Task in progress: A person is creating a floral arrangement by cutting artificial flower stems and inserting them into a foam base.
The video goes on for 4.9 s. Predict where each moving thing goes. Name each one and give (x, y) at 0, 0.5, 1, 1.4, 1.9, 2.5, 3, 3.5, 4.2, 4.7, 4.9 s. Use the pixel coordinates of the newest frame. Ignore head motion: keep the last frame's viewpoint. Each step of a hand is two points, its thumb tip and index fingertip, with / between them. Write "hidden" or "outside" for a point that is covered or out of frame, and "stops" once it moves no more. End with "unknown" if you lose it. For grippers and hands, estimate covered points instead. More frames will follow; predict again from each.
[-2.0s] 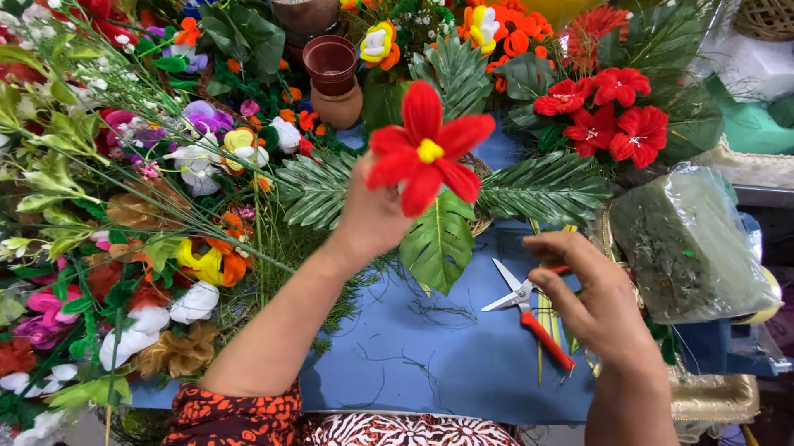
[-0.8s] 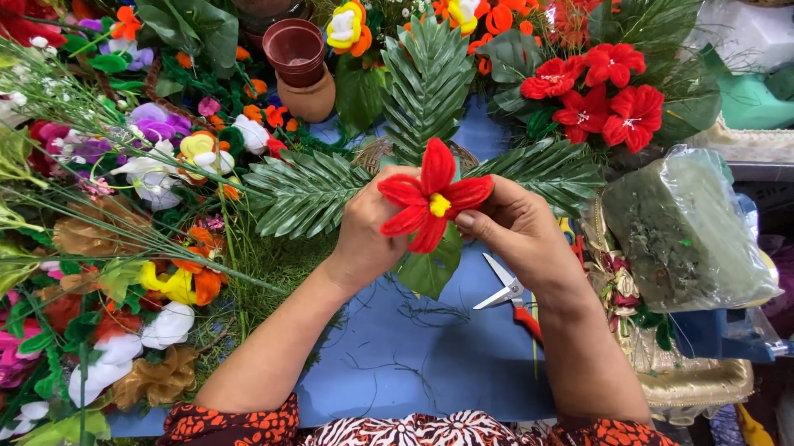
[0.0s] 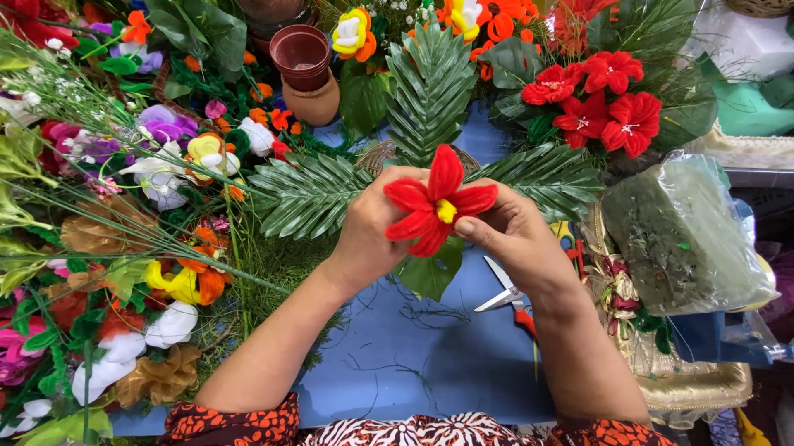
red pipe-cleaner flower with yellow center and green stem: (444, 211) (444, 206) (401, 172) (391, 171) (382, 173) (370, 174) (366, 161) (387, 173) (425, 203) (438, 200) (441, 197)
left hand: (433, 205)/(437, 196) (423, 205)/(427, 209) (429, 196)/(421, 193) (430, 195)/(437, 171) (427, 190)/(426, 172) (415, 191)/(429, 181) (411, 182)/(416, 164) (410, 204)/(414, 188) (430, 212)/(406, 190) (428, 207)/(421, 210) (430, 208)/(424, 208)
right hand: (453, 222)/(449, 201) (451, 222)/(449, 203) (443, 203)/(440, 171) (449, 198)/(438, 195) (450, 195)/(444, 192) (454, 184)/(446, 192) (451, 198)/(448, 192) (442, 192)/(437, 186) (501, 211)/(463, 227) (450, 234)/(444, 230) (453, 233)/(452, 227)

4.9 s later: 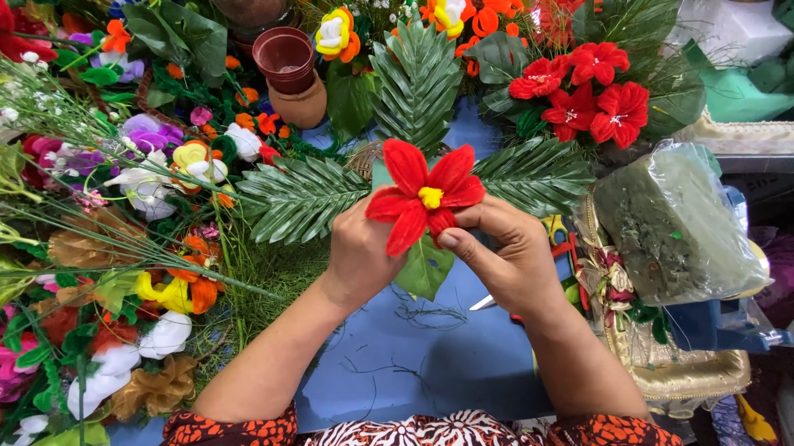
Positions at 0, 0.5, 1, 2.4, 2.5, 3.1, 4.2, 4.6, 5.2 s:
red pipe-cleaner flower with yellow center and green stem: (429, 198) (427, 194) (455, 204) (446, 201) (444, 199) (445, 215) (438, 205) (439, 208) (419, 189)
left hand: (418, 210)/(413, 210) (419, 205)/(409, 206) (431, 213)/(425, 210) (416, 213)/(420, 213) (413, 214)/(416, 211) (408, 223)/(420, 225) (411, 218)/(402, 219) (407, 222)/(401, 212) (394, 215)/(382, 221)
right hand: (442, 235)/(441, 229) (444, 242)/(450, 232) (441, 224)/(441, 231) (490, 204)/(486, 172) (489, 208)/(485, 175) (481, 212)/(481, 193) (460, 231)/(455, 235) (454, 229)/(451, 237) (468, 218)/(448, 224)

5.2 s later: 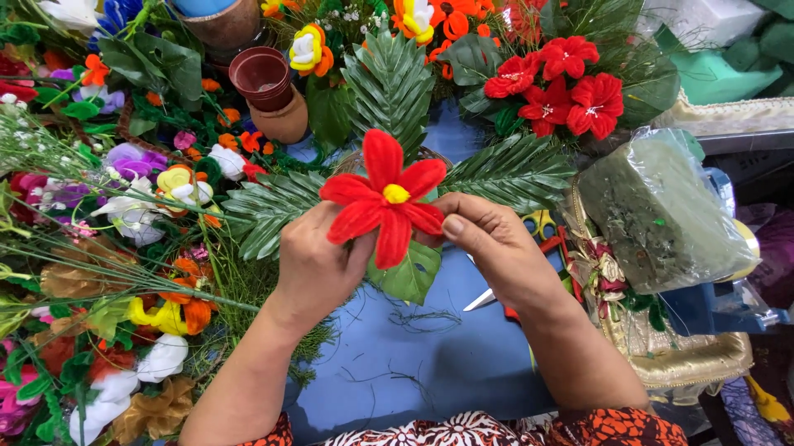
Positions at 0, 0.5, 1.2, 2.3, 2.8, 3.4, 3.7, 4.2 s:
red pipe-cleaner flower with yellow center and green stem: (395, 195) (402, 198) (407, 201) (411, 228) (412, 259) (421, 295) (417, 287) (430, 285)
left hand: (373, 221)/(362, 228) (380, 217)/(365, 231) (380, 218)/(373, 228) (379, 231)/(382, 240) (371, 245)/(387, 246) (387, 271)/(414, 277) (404, 272)/(425, 264) (411, 264)/(431, 255)
right hand: (443, 219)/(424, 227) (440, 228)/(434, 229) (442, 221)/(437, 230) (445, 213)/(432, 207) (456, 213)/(442, 189) (447, 229)/(413, 222) (458, 237)/(421, 228) (443, 253)/(434, 217)

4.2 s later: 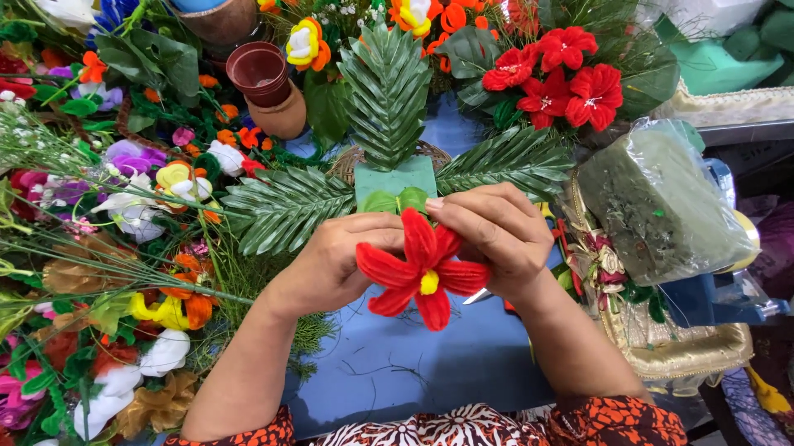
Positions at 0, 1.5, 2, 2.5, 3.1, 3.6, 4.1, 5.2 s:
red pipe-cleaner flower with yellow center and green stem: (427, 278) (315, 146) (322, 152) (322, 153) (339, 160) (378, 205) (375, 213) (376, 225)
left hand: (408, 258)/(428, 248) (337, 172)/(338, 151) (349, 190)/(358, 163) (359, 190)/(374, 179) (376, 197)/(382, 191) (393, 221)/(383, 209) (395, 233)/(388, 224) (411, 230)/(399, 226)
right hand: (439, 246)/(430, 210) (428, 207)/(407, 190) (403, 212)/(394, 207) (402, 210)/(396, 211) (406, 218)/(404, 221) (414, 199)/(406, 202) (410, 201)/(401, 199) (408, 202)/(408, 212)

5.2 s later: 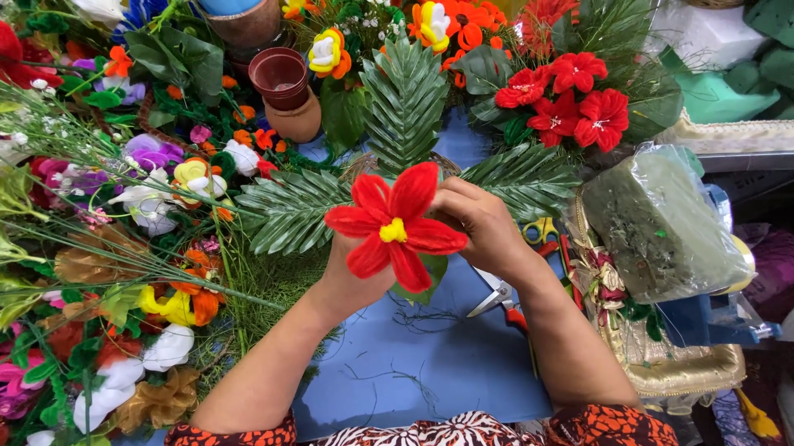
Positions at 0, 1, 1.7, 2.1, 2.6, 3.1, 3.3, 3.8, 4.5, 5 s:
red pipe-cleaner flower with yellow center and green stem: (393, 230) (425, 231) (421, 225) (421, 219) (418, 218) (429, 230) (430, 227) (297, 166) (337, 179) (355, 215)
left hand: (428, 237)/(417, 233) (418, 234)/(412, 208) (395, 229)/(395, 236) (408, 216)/(408, 207) (392, 219)/(403, 208) (425, 229)/(425, 202) (420, 231)/(421, 202) (346, 183)/(355, 151) (383, 214)/(394, 198) (407, 236)/(406, 210)
right hand: (424, 210)/(424, 219) (453, 230)/(446, 224) (447, 234)/(441, 226) (445, 233)/(437, 210) (460, 233)/(447, 199) (469, 208)/(469, 184) (469, 208)/(467, 176) (478, 208)/(477, 172) (428, 226)/(419, 209) (461, 193)/(454, 195)

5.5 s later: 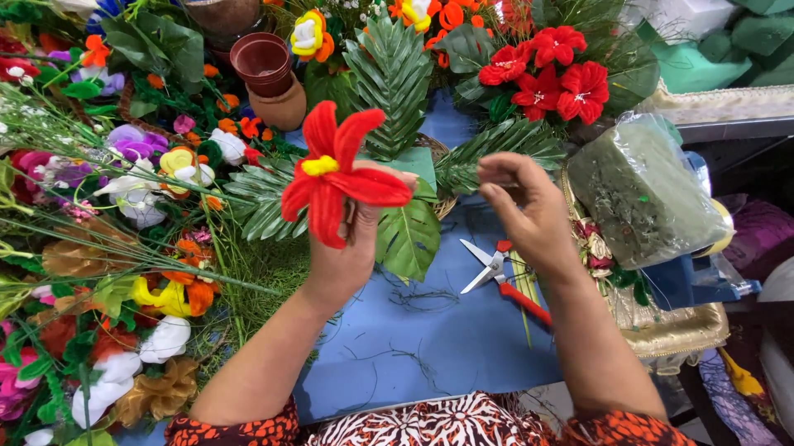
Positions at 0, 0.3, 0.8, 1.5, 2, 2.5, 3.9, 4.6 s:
red pipe-cleaner flower with yellow center and green stem: (328, 171) (293, 157) (262, 149) (263, 137) (249, 164) (293, 165) (356, 176) (340, 204)
red-handled snips: (498, 266) (498, 266) (500, 267) (529, 259) (455, 243) (434, 211) (470, 220) (467, 223)
left hand: (379, 188)/(393, 173) (347, 179)/(372, 169) (315, 167)/(351, 149) (301, 152)/(331, 138) (296, 174)/(329, 158) (332, 182)/(365, 169) (390, 184)/(416, 179) (429, 203)/(437, 192)
right hand: (486, 185)/(484, 160) (491, 280)/(498, 227) (508, 306)/(499, 236) (531, 274)/(529, 228) (440, 265)/(438, 248) (415, 230)/(417, 211) (452, 234)/(449, 228) (450, 236)/(450, 224)

